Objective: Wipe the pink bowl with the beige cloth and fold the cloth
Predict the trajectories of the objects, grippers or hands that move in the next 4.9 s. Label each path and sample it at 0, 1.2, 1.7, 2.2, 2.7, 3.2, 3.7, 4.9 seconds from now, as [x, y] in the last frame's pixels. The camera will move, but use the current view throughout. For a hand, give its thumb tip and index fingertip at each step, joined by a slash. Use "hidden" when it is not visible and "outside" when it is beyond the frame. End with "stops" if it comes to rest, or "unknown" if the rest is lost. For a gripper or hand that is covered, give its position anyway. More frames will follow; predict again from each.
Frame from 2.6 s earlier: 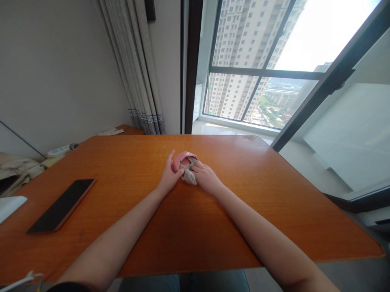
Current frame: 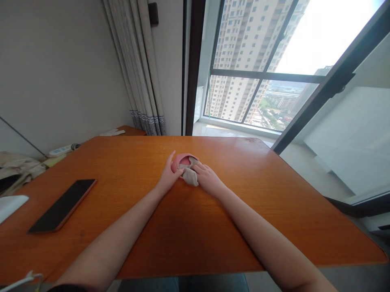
beige cloth: [191, 174] [190, 174] [189, 174] [189, 173] [190, 172] [189, 173] [190, 173] [186, 167]
left hand: [184, 168]/[174, 152] [183, 164]/[174, 155] [182, 163]/[176, 155] [184, 167]/[180, 158] [183, 165]/[177, 156] [184, 166]/[178, 156] [182, 165]/[178, 156] [179, 160]/[180, 155]
right hand: [191, 177]/[187, 175] [191, 178]/[188, 177] [191, 178]/[188, 177] [190, 180]/[188, 177] [191, 177]/[188, 175] [190, 178]/[187, 178] [190, 178]/[187, 177] [193, 182]/[185, 165]

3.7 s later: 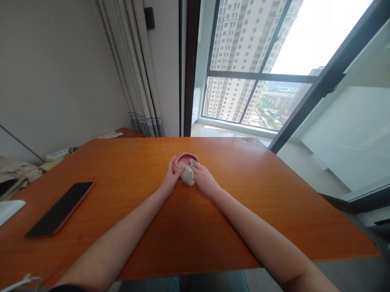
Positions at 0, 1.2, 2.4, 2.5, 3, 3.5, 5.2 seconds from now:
pink bowl: [185, 164] [178, 161] [180, 162] [182, 164] [185, 161] [184, 163] hidden
beige cloth: [188, 174] [184, 167] [185, 169] [189, 168] [192, 166] [190, 167] [196, 166]
left hand: [180, 165]/[176, 156] [177, 161]/[178, 155] [176, 161]/[183, 158] [175, 160]/[185, 158] stops
right hand: [188, 178]/[185, 177] [191, 182]/[183, 166] [187, 180]/[181, 171] [189, 180]/[183, 170] [188, 177]/[186, 171] [187, 178]/[183, 172] [200, 170]/[196, 159]

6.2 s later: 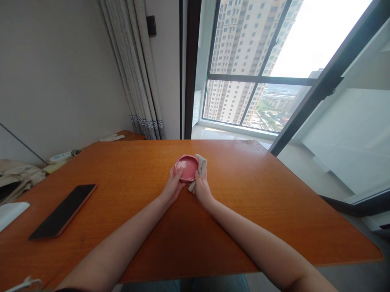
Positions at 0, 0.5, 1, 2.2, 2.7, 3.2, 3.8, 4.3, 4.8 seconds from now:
pink bowl: [186, 168] [188, 168] [190, 167] [186, 167] [186, 169] [172, 165] [215, 161] [233, 163] [235, 164]
beige cloth: [200, 170] [204, 168] [205, 167] [199, 177] [199, 177] [187, 186] [196, 182] [195, 179] [195, 183]
left hand: [181, 166]/[182, 163] [181, 166]/[181, 163] [182, 166]/[183, 162] [183, 167]/[180, 163] [179, 167]/[179, 164] [161, 164]/[163, 162] [194, 183]/[196, 177] [196, 195]/[199, 192] [191, 184]/[192, 188]
right hand: [198, 169]/[202, 158] [200, 168]/[200, 159] [200, 168]/[200, 159] [199, 166]/[193, 165] [198, 167]/[192, 165] [193, 171]/[191, 176] [225, 158]/[222, 154] [243, 160]/[240, 157] [250, 160]/[249, 156]

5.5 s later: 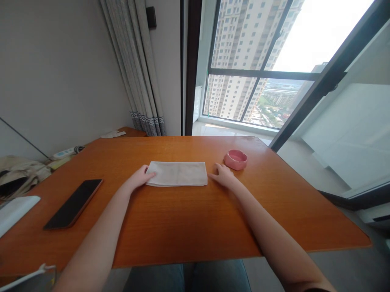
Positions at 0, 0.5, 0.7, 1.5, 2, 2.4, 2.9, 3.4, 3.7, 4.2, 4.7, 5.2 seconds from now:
pink bowl: [235, 160] [235, 160] [235, 160] [235, 160] [235, 160] [235, 160] [235, 160] [235, 160] [235, 159] [191, 167] [139, 161] [136, 163]
beige cloth: [177, 174] [177, 171] [177, 173] [192, 172] [233, 185] [254, 188] [254, 188] [254, 188] [254, 188] [254, 188] [254, 188] [226, 184]
left hand: [157, 174]/[152, 171] [157, 175]/[154, 168] [154, 169]/[151, 162] [189, 174]/[192, 170] [185, 175]/[186, 176] [185, 175]/[186, 176] [188, 185]/[191, 185] [191, 184]/[193, 184] [191, 184]/[193, 184] [192, 182]/[196, 172] [147, 169]/[142, 168] [144, 171]/[140, 170]
right hand: [209, 174]/[213, 166] [201, 175]/[199, 170] [202, 177]/[203, 170] [193, 178]/[190, 171] [232, 190]/[235, 179] [228, 178]/[225, 173] [189, 181]/[179, 176] [215, 161]/[215, 150] [228, 163]/[231, 162] [192, 179]/[191, 177] [224, 170]/[221, 164] [231, 189]/[233, 183]

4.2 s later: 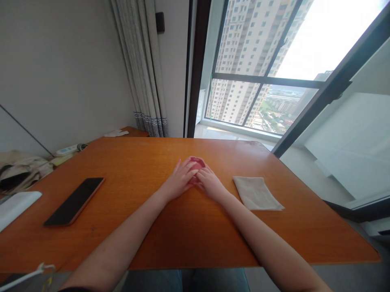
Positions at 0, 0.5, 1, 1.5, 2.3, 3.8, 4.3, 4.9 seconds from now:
pink bowl: [195, 169] [142, 161] [139, 163] [139, 163] [139, 163] [173, 160] [199, 174] [199, 175]
beige cloth: [256, 193] [256, 193] [229, 188] [165, 187] [117, 195] [117, 195] [117, 195] [122, 195]
left hand: [195, 185]/[199, 174] [150, 170]/[145, 168] [147, 171]/[143, 170] [176, 190]/[178, 177] [162, 186]/[164, 187] [178, 168]/[177, 167] [206, 185]/[205, 182] [106, 192]/[102, 194]
right hand: [195, 181]/[194, 179] [227, 173]/[224, 168] [234, 193]/[236, 188] [185, 183]/[181, 176] [206, 175]/[202, 171] [205, 166]/[203, 163] [206, 169]/[202, 163] [210, 163]/[202, 163]

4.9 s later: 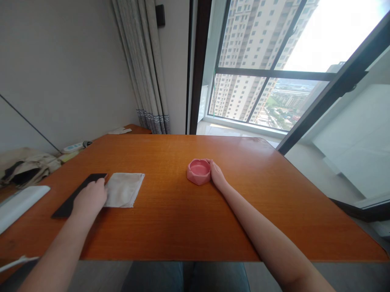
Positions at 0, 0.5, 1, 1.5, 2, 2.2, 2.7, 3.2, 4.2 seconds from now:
pink bowl: [199, 171] [199, 171] [199, 171] [198, 170] [187, 162] [190, 162] [188, 165] [187, 166] [192, 167]
beige cloth: [124, 190] [146, 176] [222, 155] [198, 174] [195, 170] [196, 173] [192, 178] [191, 183] [200, 178]
left hand: [108, 187]/[105, 189] [148, 171]/[143, 172] [189, 160]/[187, 160] [192, 167]/[194, 164] [182, 161]/[183, 157] [189, 163]/[183, 155] [188, 166]/[188, 155] [185, 166]/[187, 153] [190, 168]/[186, 153]
right hand: [210, 160]/[202, 160] [206, 163]/[202, 158] [222, 155]/[220, 151] [194, 182]/[196, 179] [195, 174]/[191, 175] [194, 176]/[192, 178] [194, 176]/[192, 177] [192, 180]/[191, 180] [195, 178]/[192, 174]

